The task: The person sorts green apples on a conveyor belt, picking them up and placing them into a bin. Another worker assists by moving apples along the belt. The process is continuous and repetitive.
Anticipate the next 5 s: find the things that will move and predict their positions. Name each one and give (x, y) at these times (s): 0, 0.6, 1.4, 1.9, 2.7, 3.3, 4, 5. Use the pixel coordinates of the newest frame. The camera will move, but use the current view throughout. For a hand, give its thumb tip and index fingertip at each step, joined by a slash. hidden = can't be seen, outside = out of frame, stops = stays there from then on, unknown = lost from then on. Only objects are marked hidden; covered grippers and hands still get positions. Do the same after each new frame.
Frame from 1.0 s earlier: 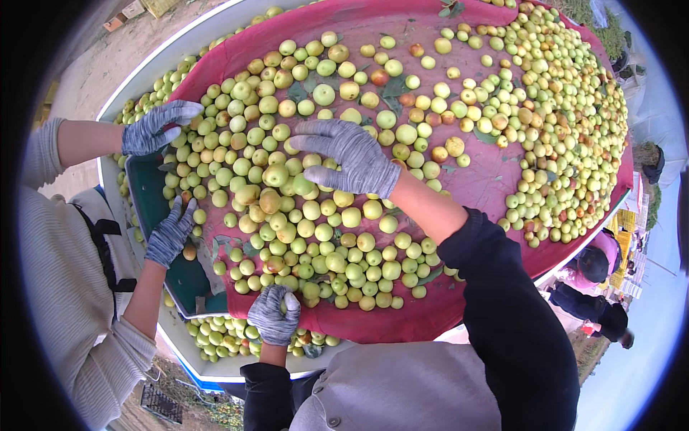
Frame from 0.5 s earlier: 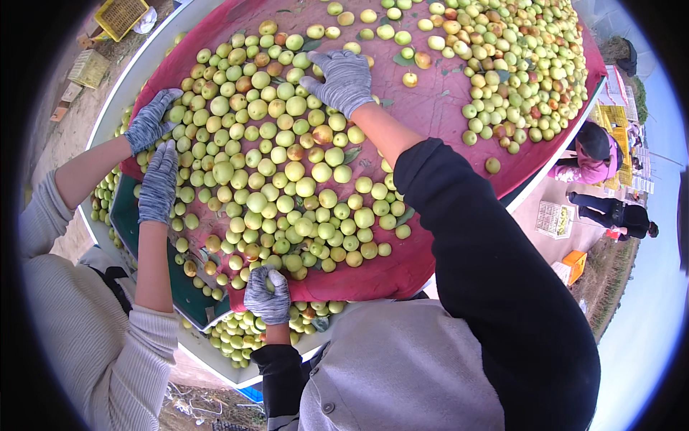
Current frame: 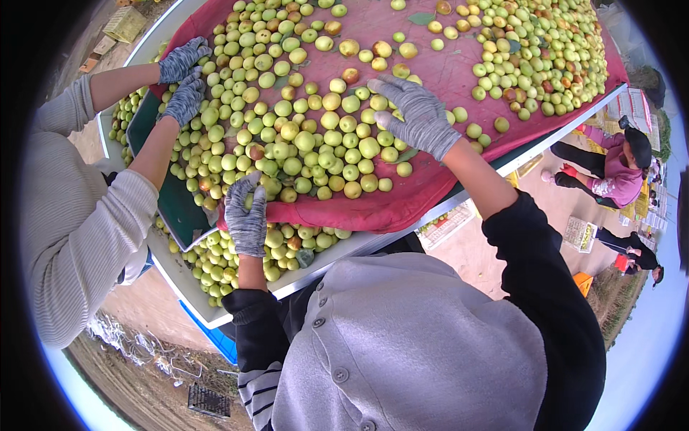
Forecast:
leafy twig: hidden hidden (343, 46) (253, 135) stops
left hand: (264, 188)/(257, 174) (285, 179)/(289, 156) (312, 141)/(310, 125) (281, 162)/(284, 151) (273, 189)/(262, 174) (290, 182)/(277, 160) (277, 181)/(278, 163) (312, 146)/(314, 109)
right hand: (376, 117)/(373, 83) (336, 153)/(330, 109) (401, 48)/(398, 46) (513, 57)/(526, 46) (483, 21)/(490, 10) (518, 91)/(514, 83) (486, 116)/(488, 104) (402, 16)/(406, 2)

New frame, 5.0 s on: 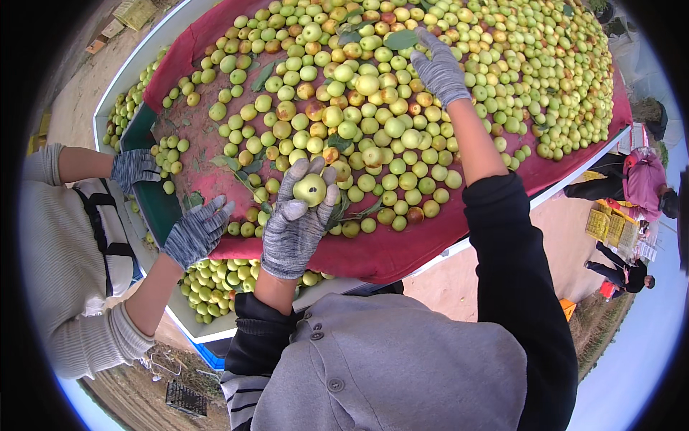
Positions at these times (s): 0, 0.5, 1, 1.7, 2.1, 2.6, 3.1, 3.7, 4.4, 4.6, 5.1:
green apple with a dark spot: (310, 190) (289, 179) (271, 206) hidden hidden hidden hidden hidden hidden hidden hidden
red blemished apple: hidden hidden hidden hidden (293, 257) (289, 264) (267, 280) (267, 279) (267, 278) (272, 275) (284, 228)
small yellow-green apple: hidden hidden hidden hidden (286, 242) (277, 250) (254, 270) (251, 270) (252, 269) (256, 267) (267, 224)
broad green leaf: hidden hidden hidden (335, 253) (279, 268) (272, 276) (252, 292) (252, 293) (254, 292) (256, 288) (268, 247)
left hand: (300, 204)/(305, 160) (313, 191)/(277, 167) (274, 220)/(268, 186) (314, 235)/(333, 213) (266, 256)/(273, 235) (256, 266)/(260, 240) (235, 282)/(240, 259) (233, 283)/(236, 257) (235, 280)/(239, 257) (236, 275)/(242, 253) (248, 227)/(259, 210)
right hand: (411, 51)/(417, 34) (341, 33)/(342, 11) (383, 74)/(386, 67) (317, 273)/(307, 207) (437, 104)/(462, 78) (241, 176)/(228, 147) (440, 9)/outside (227, 130)/(225, 108) (323, 85)/(333, 57) (264, 137)/(260, 112) (360, 44)/(369, 31)

